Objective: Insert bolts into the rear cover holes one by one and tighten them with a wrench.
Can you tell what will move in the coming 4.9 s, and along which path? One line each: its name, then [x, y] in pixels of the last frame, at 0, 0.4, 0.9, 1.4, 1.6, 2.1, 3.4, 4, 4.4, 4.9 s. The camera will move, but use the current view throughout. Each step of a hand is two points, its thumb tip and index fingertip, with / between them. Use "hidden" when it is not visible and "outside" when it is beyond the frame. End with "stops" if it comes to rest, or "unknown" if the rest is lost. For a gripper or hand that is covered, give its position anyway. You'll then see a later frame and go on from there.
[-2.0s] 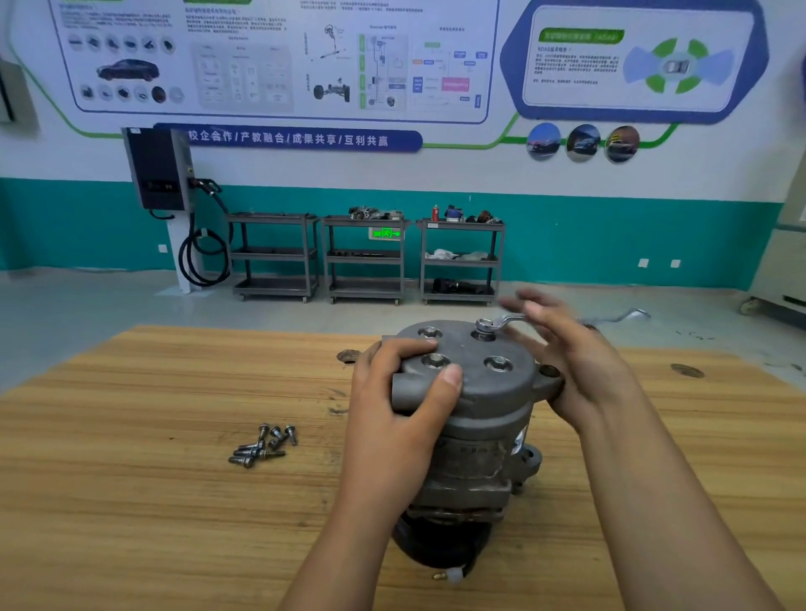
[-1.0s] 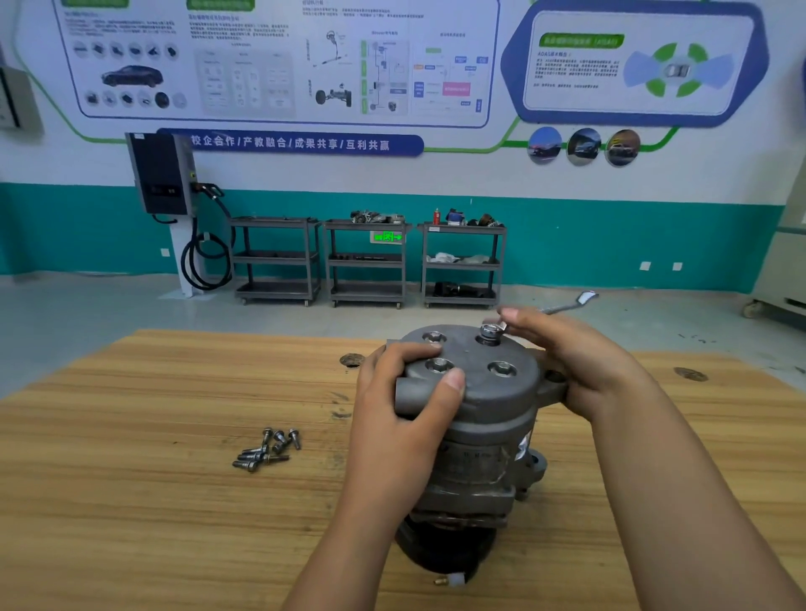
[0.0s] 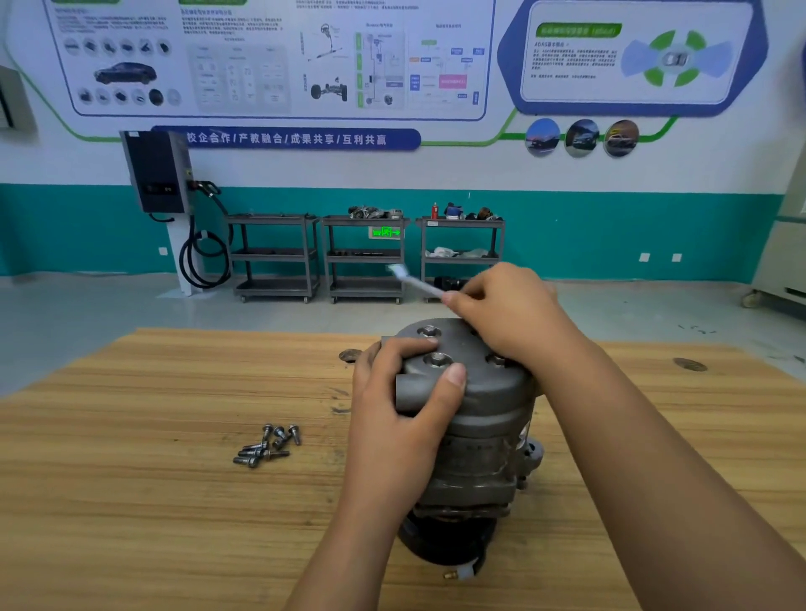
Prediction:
double-ended ring wrench: [435, 292] [563, 320] [415, 338] [557, 317] [571, 348] [415, 337] [510, 363] [449, 296] [527, 298] [494, 298]
right hand: [438, 289]/[448, 309] [562, 319]/[585, 310] [408, 320]/[408, 323] [529, 305]/[521, 303] [576, 339]/[570, 327] [410, 306]/[437, 320] [512, 354]/[491, 322] [452, 302]/[463, 289] [497, 295]/[590, 244] [470, 302]/[483, 275]

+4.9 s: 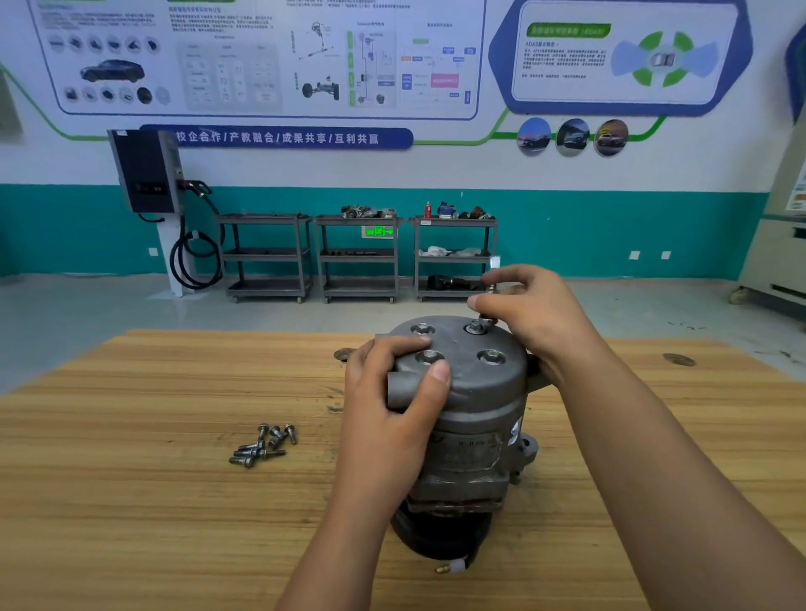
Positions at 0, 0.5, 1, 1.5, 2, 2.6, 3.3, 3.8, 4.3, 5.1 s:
double-ended ring wrench: [489, 295] [531, 274] [558, 245] [528, 282] [531, 303] [462, 354] [484, 298] [547, 356] [419, 350] [464, 294]
left hand: [450, 372]/[445, 345] [449, 374]/[444, 342] [445, 373]/[440, 342] [443, 373]/[438, 344] [447, 373]/[441, 345] [461, 374]/[442, 331] [448, 379]/[397, 328] [460, 379]/[400, 326] [455, 385]/[398, 323] [457, 384]/[392, 321]
right hand: [466, 299]/[478, 272] [513, 233]/[490, 225] [617, 168]/[572, 189] [588, 237]/[572, 262] [616, 255]/[577, 278] [457, 371]/[438, 345] [461, 291]/[478, 310] [538, 354]/[519, 337] [403, 336]/[403, 343] [440, 308]/[454, 328]

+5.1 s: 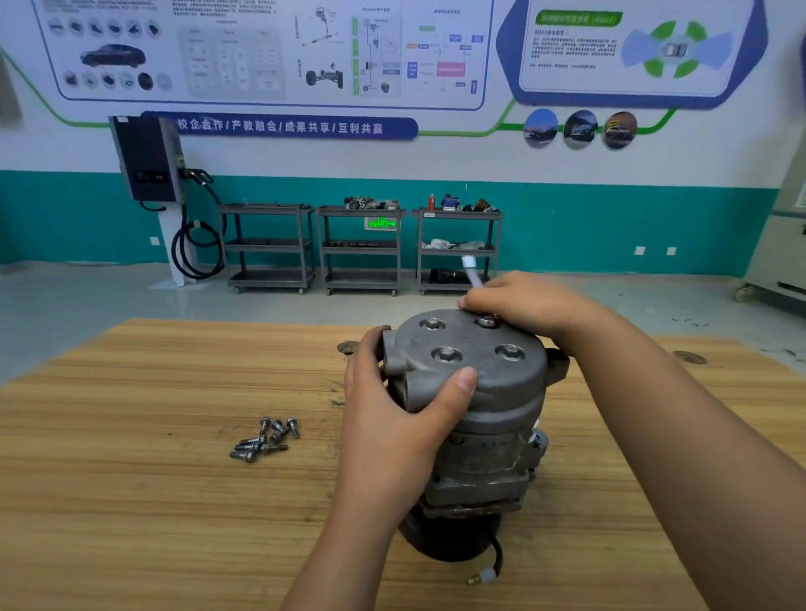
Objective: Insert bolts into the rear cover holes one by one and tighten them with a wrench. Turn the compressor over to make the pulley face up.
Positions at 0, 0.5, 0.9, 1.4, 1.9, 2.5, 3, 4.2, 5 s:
grey metal compressor with black pulley: [465, 433] [469, 435] [469, 435] [467, 439] [470, 440] [464, 431] [456, 427] [459, 495] [485, 552]
double-ended ring wrench: [477, 287] [579, 325] [599, 343] [676, 316] [588, 509] [558, 518] stops
left hand: [474, 384]/[402, 315] [477, 381]/[410, 315] [466, 373]/[415, 321] [477, 377]/[414, 320] [458, 457]/[389, 325] [447, 503]/[390, 355] [420, 489]/[381, 373] [440, 495]/[419, 474] [444, 466]/[381, 519]
right hand: [451, 301]/[465, 322] [600, 315]/[598, 303] [659, 341]/[610, 329] [702, 309]/[691, 300] [593, 532]/[555, 527] [488, 513]/[518, 362] [497, 478]/[538, 358] [519, 485]/[480, 429] [511, 446]/[546, 505]

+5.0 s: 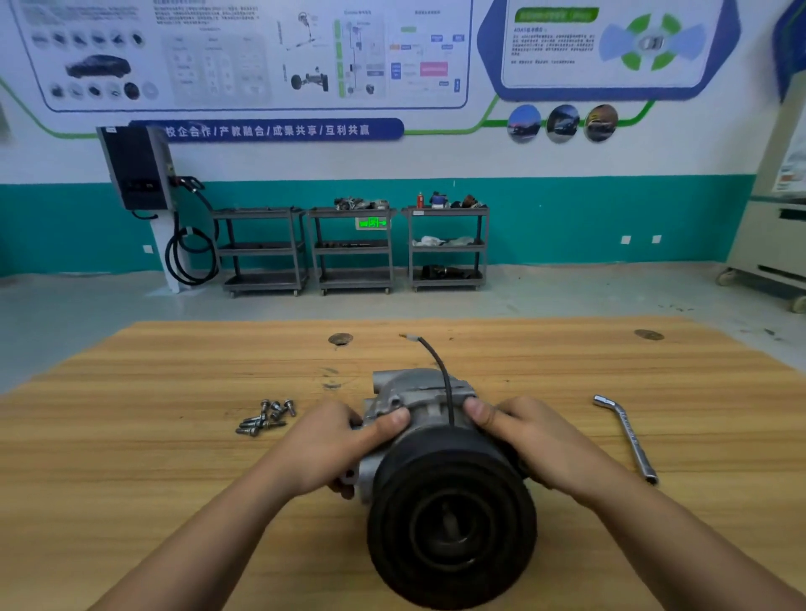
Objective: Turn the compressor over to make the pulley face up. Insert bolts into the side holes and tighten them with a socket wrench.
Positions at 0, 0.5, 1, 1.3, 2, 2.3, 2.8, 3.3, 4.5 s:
grey metal compressor with black pulley: [441, 479] [429, 374] [422, 379] [428, 387] [435, 394] [433, 394] [433, 394] [423, 387] [425, 401]
left hand: [407, 414]/[362, 463] [382, 344]/[376, 407] [368, 355]/[365, 398] [370, 364]/[365, 404] [365, 368]/[375, 405] [310, 372]/[319, 399] [265, 425]/[259, 418] [345, 365]/[373, 366] [319, 457]/[344, 426]
right hand: [460, 398]/[491, 445] [470, 338]/[474, 375] [467, 342]/[449, 346] [475, 349]/[457, 355] [497, 357]/[475, 355] [499, 361]/[473, 355] [501, 364]/[471, 363] [474, 335]/[468, 355] [492, 393]/[477, 376]

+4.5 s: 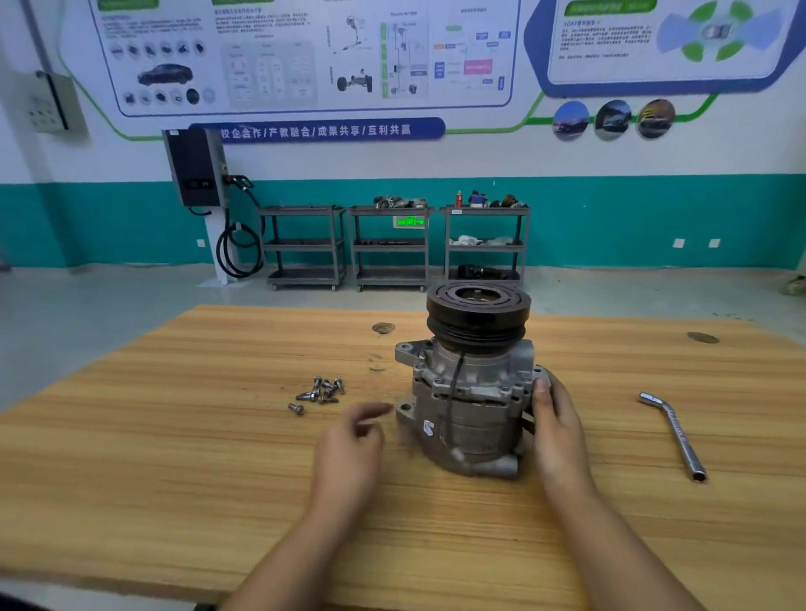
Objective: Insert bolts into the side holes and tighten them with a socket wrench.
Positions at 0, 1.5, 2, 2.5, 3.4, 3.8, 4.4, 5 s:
L-shaped socket wrench: [678, 432] [666, 435] [626, 396] [636, 383] [525, 299] [511, 308] stops
short silver bolt: [296, 408] [506, 360] [515, 371] [511, 382] [511, 384] hidden hidden hidden
left hand: [370, 427]/[394, 400] [504, 366]/[497, 362] [502, 372]/[508, 363] [505, 389]/[503, 369] [513, 380]/[499, 357] [517, 371]/[498, 353] [492, 297]/[494, 294] [533, 259]/[527, 260]
right hand: [538, 376]/[521, 362] [678, 455]/[676, 457] [653, 420]/[630, 423] [619, 400]/[607, 391] [504, 318]/[517, 323] [484, 322]/[518, 333] [511, 286]/[499, 286] [506, 290]/[491, 278]

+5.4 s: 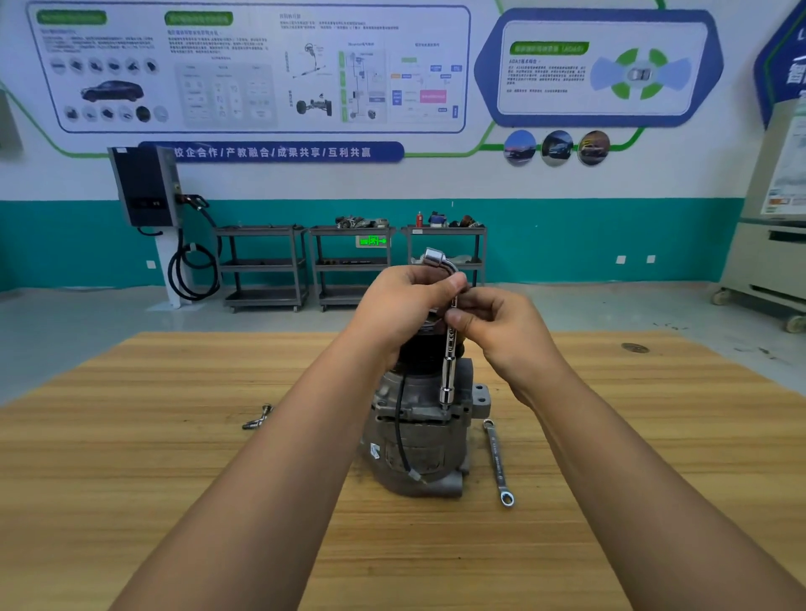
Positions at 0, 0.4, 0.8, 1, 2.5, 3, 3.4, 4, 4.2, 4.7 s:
left hand: [460, 272]/[466, 285] [417, 225]/[445, 247] [478, 244]/[483, 253] [471, 230]/[473, 274] [458, 256]/[456, 269] [495, 268]/[467, 265] [480, 245]/[464, 278] [475, 237]/[455, 251] [518, 255]/[476, 255] [425, 253]/[443, 246]
right hand: [441, 312]/[432, 300] [442, 315]/[447, 320] [440, 323]/[435, 324] [441, 326]/[438, 326] [435, 326]/[446, 330] [438, 331]/[454, 333] [435, 323]/[442, 322] [440, 319]/[446, 325] [446, 324]/[449, 325] [434, 321]/[417, 318]

